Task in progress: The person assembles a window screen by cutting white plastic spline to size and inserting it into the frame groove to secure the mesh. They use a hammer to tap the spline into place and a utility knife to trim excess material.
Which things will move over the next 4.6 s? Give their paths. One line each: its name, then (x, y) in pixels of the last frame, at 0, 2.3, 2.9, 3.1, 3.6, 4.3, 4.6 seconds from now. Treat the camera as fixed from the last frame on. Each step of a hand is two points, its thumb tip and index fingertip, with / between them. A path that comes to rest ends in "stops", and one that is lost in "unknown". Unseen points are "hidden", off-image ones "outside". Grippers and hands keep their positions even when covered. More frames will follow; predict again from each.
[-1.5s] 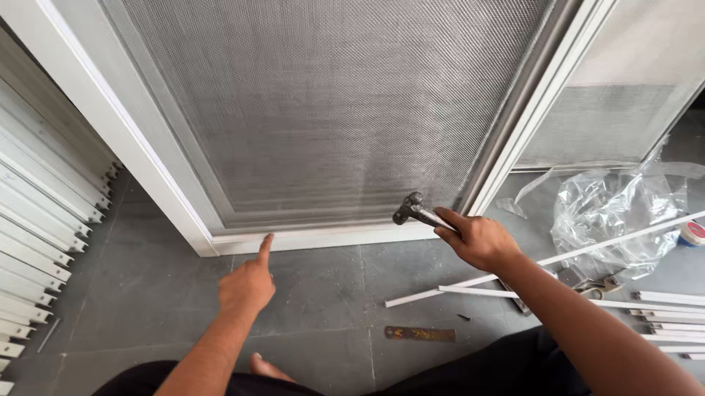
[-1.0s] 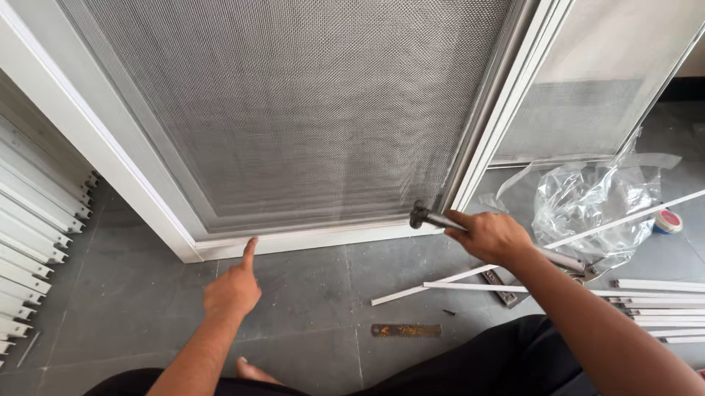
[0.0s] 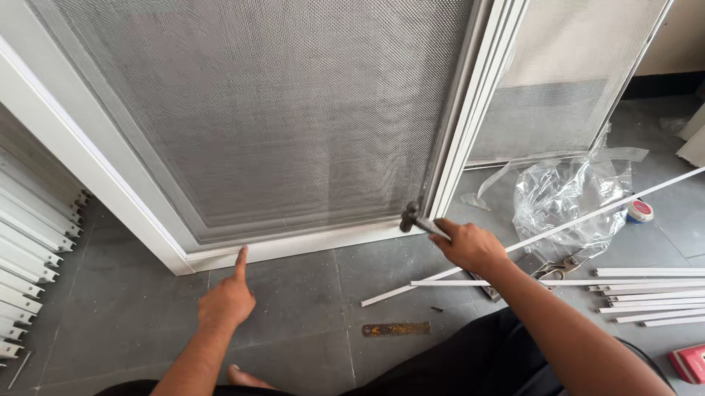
white-framed mesh window screen: (286, 105) (43, 142) outside outside outside outside outside
left hand: (249, 295)/(240, 246) outside (94, 352)/(20, 392) (40, 359)/outside outside outside (59, 316)/(46, 336)

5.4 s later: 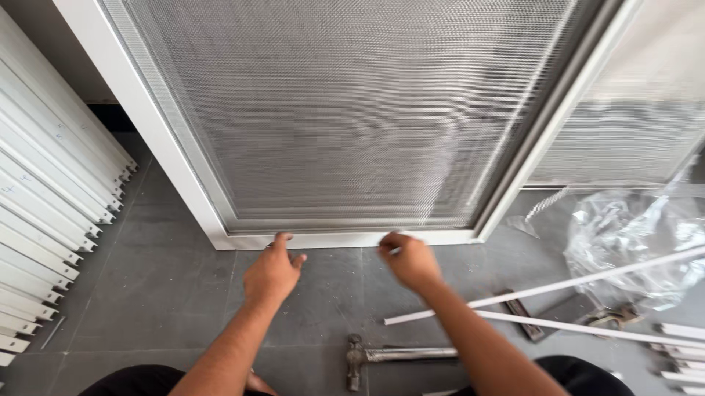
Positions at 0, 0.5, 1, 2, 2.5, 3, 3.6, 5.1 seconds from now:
rusty steel ruler: hidden hidden hidden hidden (407, 329) (403, 317) (412, 314) (412, 314)
large metal scissors: (611, 316) (611, 316) (611, 316) (611, 316) (611, 316) (611, 316) hidden (378, 254)
left hand: (303, 258)/(287, 236) (306, 257)/(298, 229) (314, 245)/(308, 227) (302, 234)/(299, 234) (300, 236)/(297, 238) (300, 236)/(297, 236) (301, 238)/(299, 237) (306, 236)/(302, 235)
right hand: (384, 249)/(384, 244) (314, 236)/(313, 231) (322, 245)/(325, 242) (435, 328)/(436, 318) (408, 333)/(418, 321) (422, 308)/(419, 294) (610, 299)/(624, 300) (394, 271)/(391, 266)

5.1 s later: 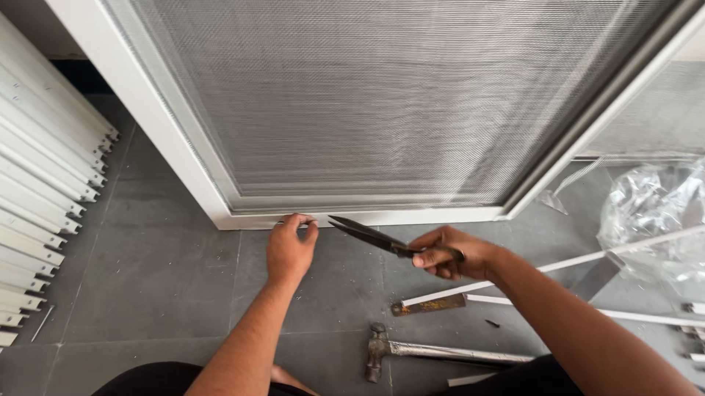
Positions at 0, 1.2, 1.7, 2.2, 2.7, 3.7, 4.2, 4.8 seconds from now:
rusty steel ruler: (430, 305) (430, 305) (430, 305) (430, 305) (430, 305) (441, 329) (447, 246) (455, 266)
large metal scissors: (399, 246) (386, 224) (418, 239) (632, 247) (571, 200) (571, 209) stops
left hand: (315, 222)/(310, 221) (318, 213)/(315, 214) (294, 238)/(289, 241) (301, 254)/(287, 240) (400, 231)/(405, 208) (402, 238)/(413, 209) stops
right hand: (416, 264)/(408, 256) (407, 251)/(406, 222) (442, 257)/(436, 230) (640, 271)/(640, 242) (576, 217)/(575, 205) (465, 324)/(463, 317) (459, 239)/(463, 228) (442, 255)/(443, 243)

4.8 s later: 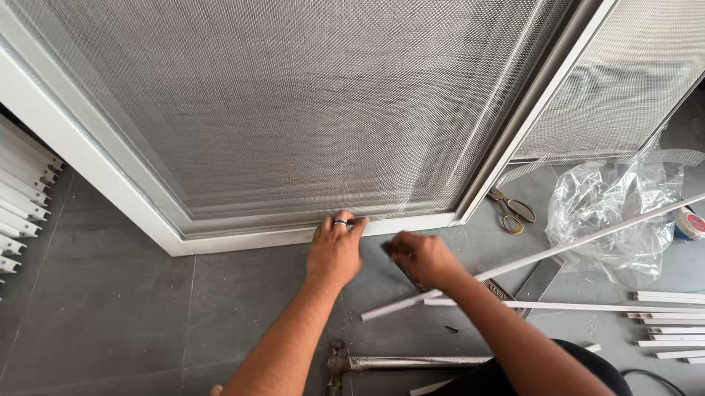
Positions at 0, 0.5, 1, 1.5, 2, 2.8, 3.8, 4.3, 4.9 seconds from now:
rusty steel ruler: (405, 267) (395, 203) (388, 198) (387, 205) (374, 202) (362, 203) (216, 215) (198, 234) (219, 222)
left hand: (352, 245)/(364, 219) (350, 244)/(362, 217) (350, 245)/(362, 217) (352, 247)/(362, 216) (348, 245)/(349, 216) (327, 246)/(322, 219) (202, 240)/(182, 226) (198, 240)/(180, 223) (196, 238)/(184, 227)
right hand: (395, 257)/(396, 245) (404, 196)/(399, 187) (392, 194)/(389, 185) (384, 211)/(385, 205) (370, 209)/(376, 206) (360, 208)/(362, 204) (219, 222)/(236, 224) (210, 233)/(211, 230) (223, 225)/(229, 226)

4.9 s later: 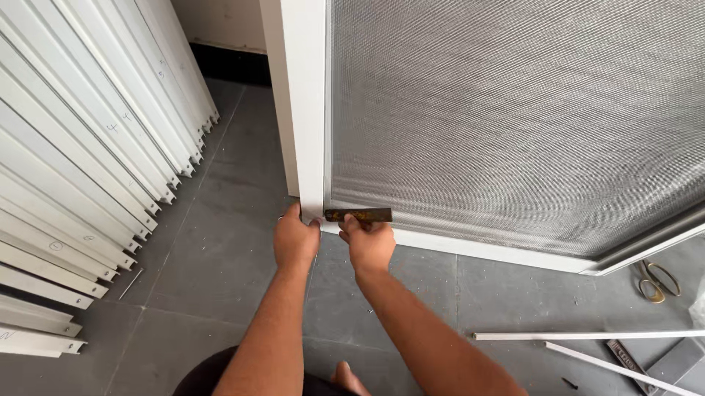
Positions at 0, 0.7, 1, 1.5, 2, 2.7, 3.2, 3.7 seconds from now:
rusty steel ruler: (358, 216) (345, 224) (383, 235) (476, 291) (496, 374) stops
long white plastic spline: (611, 335) (611, 335) (611, 335) (611, 335) (611, 335) (661, 335) (652, 333) outside
left hand: (318, 221)/(307, 207) (322, 218)/(308, 207) (323, 215)/(296, 207) (316, 213)/(281, 214) (326, 240)/(293, 222) (448, 338)/(441, 301) (413, 294)/(408, 282) (329, 266)/(308, 235)
right hand: (349, 216)/(351, 217) (337, 220)/(344, 220) (373, 239)/(379, 237) (480, 310)/(485, 303) (513, 358)/(516, 357) (538, 326)/(523, 329) (565, 294)/(540, 297) (564, 170)/(542, 166)

